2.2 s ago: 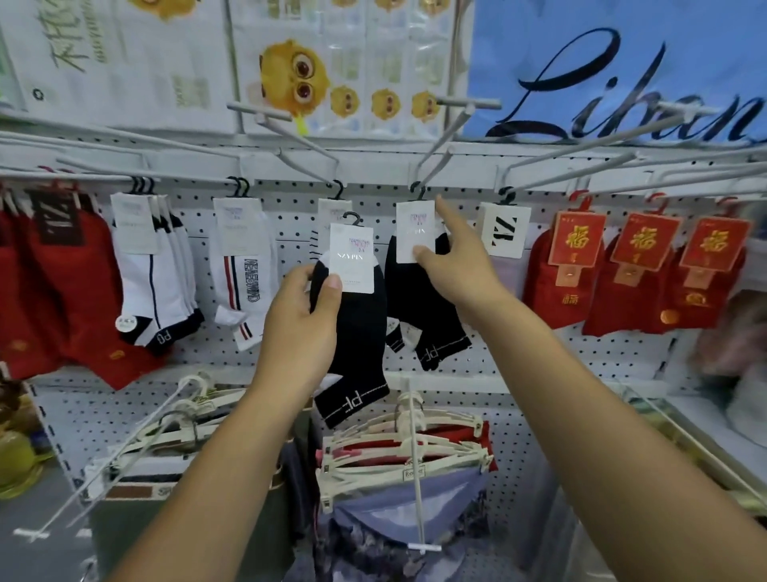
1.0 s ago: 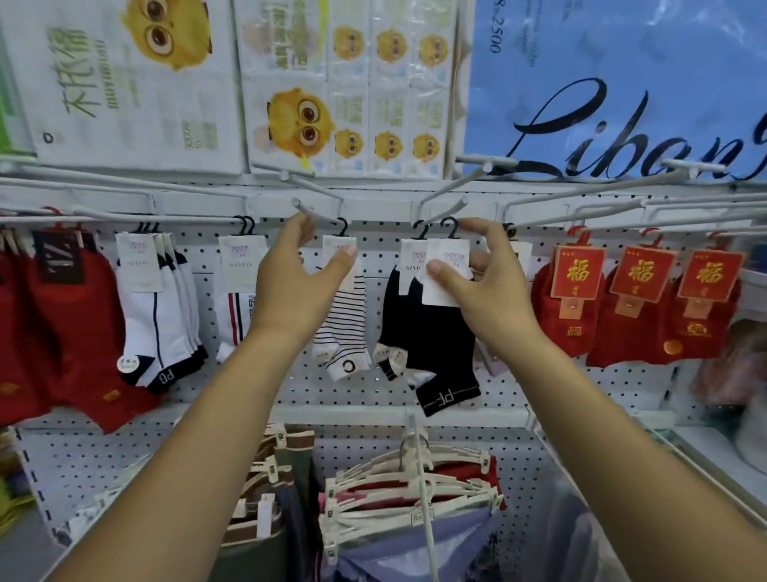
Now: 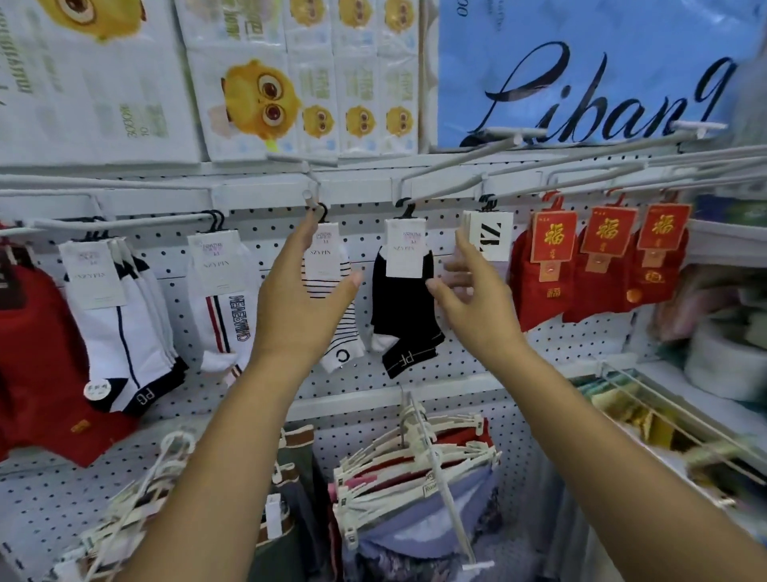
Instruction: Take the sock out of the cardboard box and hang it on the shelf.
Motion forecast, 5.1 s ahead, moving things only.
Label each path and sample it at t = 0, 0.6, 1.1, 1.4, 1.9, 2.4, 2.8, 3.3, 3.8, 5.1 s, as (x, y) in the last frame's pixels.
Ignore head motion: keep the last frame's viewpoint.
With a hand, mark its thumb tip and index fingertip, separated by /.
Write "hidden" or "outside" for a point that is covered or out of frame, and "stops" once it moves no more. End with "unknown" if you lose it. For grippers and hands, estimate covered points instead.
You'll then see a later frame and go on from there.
left hand: (360, 273)/(313, 212) outside outside outside outside outside outside outside outside outside
right hand: (432, 281)/(457, 230) outside unknown

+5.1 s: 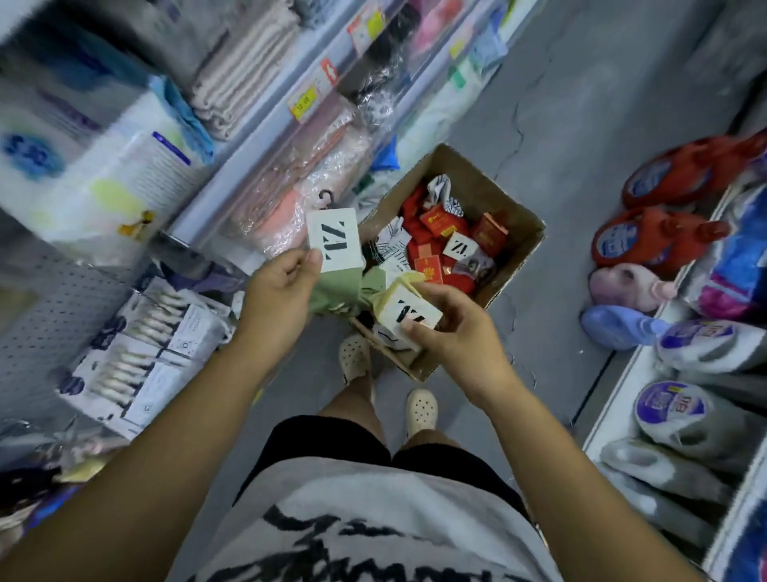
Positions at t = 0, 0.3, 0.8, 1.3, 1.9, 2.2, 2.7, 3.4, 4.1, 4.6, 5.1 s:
green bear socks: (338, 274) (296, 315) (56, 479) outside hidden hidden hidden hidden hidden hidden hidden
yellow bear socks: (401, 312) (397, 344) (162, 460) outside hidden hidden hidden hidden hidden hidden hidden
left hand: (316, 254)/(329, 257) (255, 332)/(274, 330) outside unknown
right hand: (405, 325)/(413, 287) (414, 351)/(424, 310) (4, 534)/outside unknown

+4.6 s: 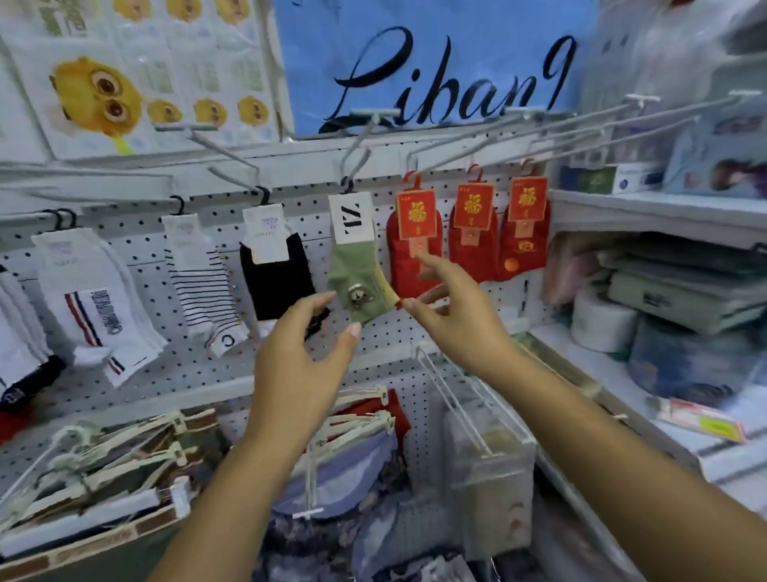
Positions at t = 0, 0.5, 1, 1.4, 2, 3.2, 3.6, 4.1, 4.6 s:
left hand: (359, 320)/(340, 288) outside outside outside outside outside outside outside outside
right hand: (407, 298)/(416, 248) outside outside outside outside outside outside outside outside

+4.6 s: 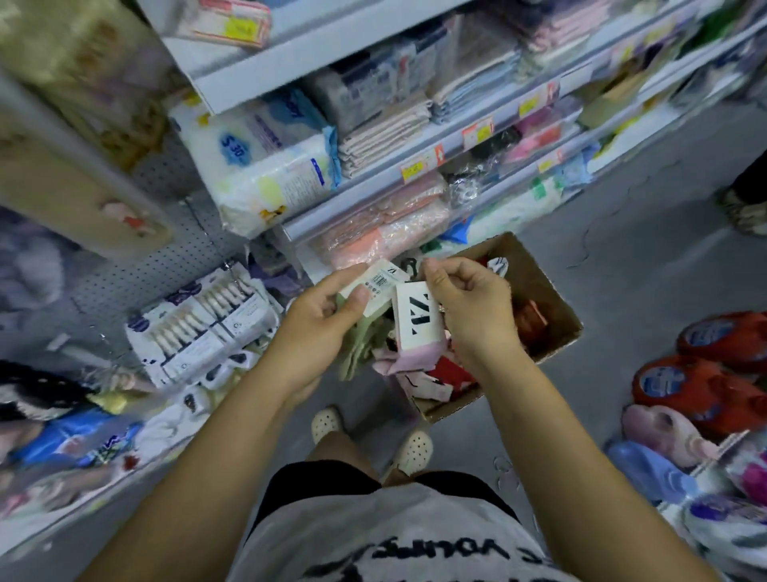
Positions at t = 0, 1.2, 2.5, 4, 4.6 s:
pink bear socks: (416, 334) outside outside outside outside
green bear socks: (367, 312) outside hidden hidden hidden
left hand: (369, 290)/(374, 266) outside unknown
right hand: (427, 264)/(421, 279) outside unknown

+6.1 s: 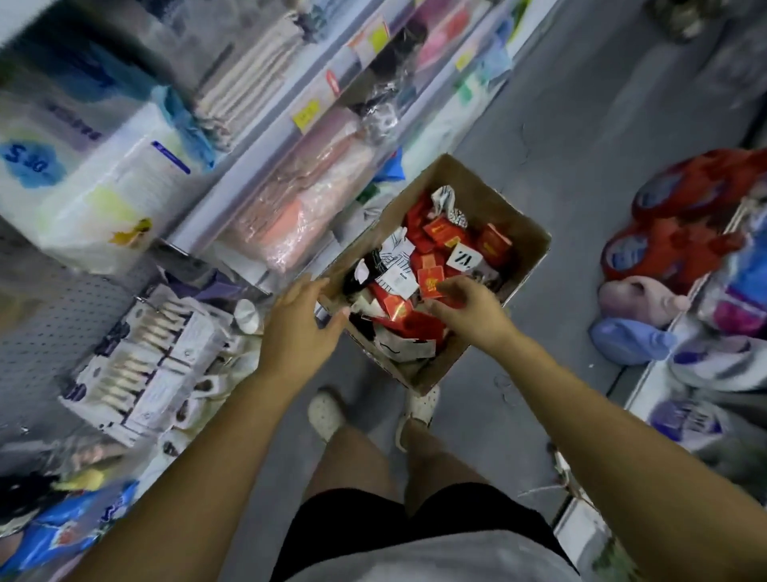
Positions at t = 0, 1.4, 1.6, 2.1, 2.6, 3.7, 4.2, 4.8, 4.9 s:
white socks with thin black stripes: (397, 262) (384, 269) (363, 266) (339, 252) (351, 247) outside hidden hidden hidden
red socks with dark label: (415, 324) (415, 324) (415, 324) (403, 321) (426, 262) outside hidden hidden hidden
left hand: (347, 311)/(327, 281) (392, 274)/(391, 264) (357, 239)/(349, 262) (321, 236)/(326, 256) (337, 231)/(325, 266) outside unknown
right hand: (423, 303)/(437, 289) (428, 243)/(405, 270) (418, 272)/(419, 286) (397, 316)/(402, 322) (456, 247)/(440, 246) outside unknown

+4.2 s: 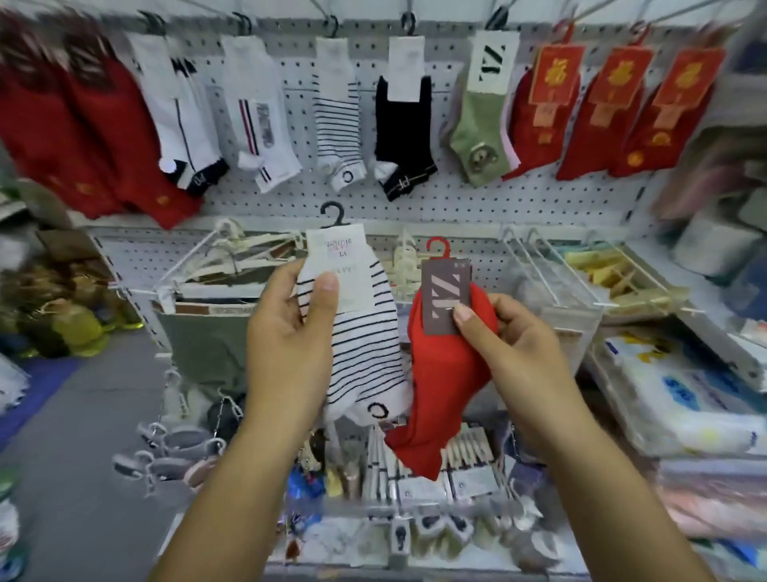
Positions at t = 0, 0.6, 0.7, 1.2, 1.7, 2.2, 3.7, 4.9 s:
white socks with thin black stripes: (355, 326) (314, 150) (318, 123) (318, 114) (325, 104) (325, 104) (325, 104) hidden
red socks with dark label: (443, 360) (386, 220) (396, 215) (392, 179) (288, 176) (132, 168) (77, 132) hidden
left hand: (329, 272)/(334, 257) (307, 103)/(311, 98) (309, 78)/(312, 77) (309, 74)/(312, 79) (164, 97)/(169, 97) outside (10, 79)/outside outside
right hand: (459, 308)/(451, 299) (397, 143)/(392, 155) (400, 130)/(395, 141) (401, 107)/(394, 111) (281, 111)/(281, 112) (105, 85)/(116, 91) (110, 137)/(128, 119) outside

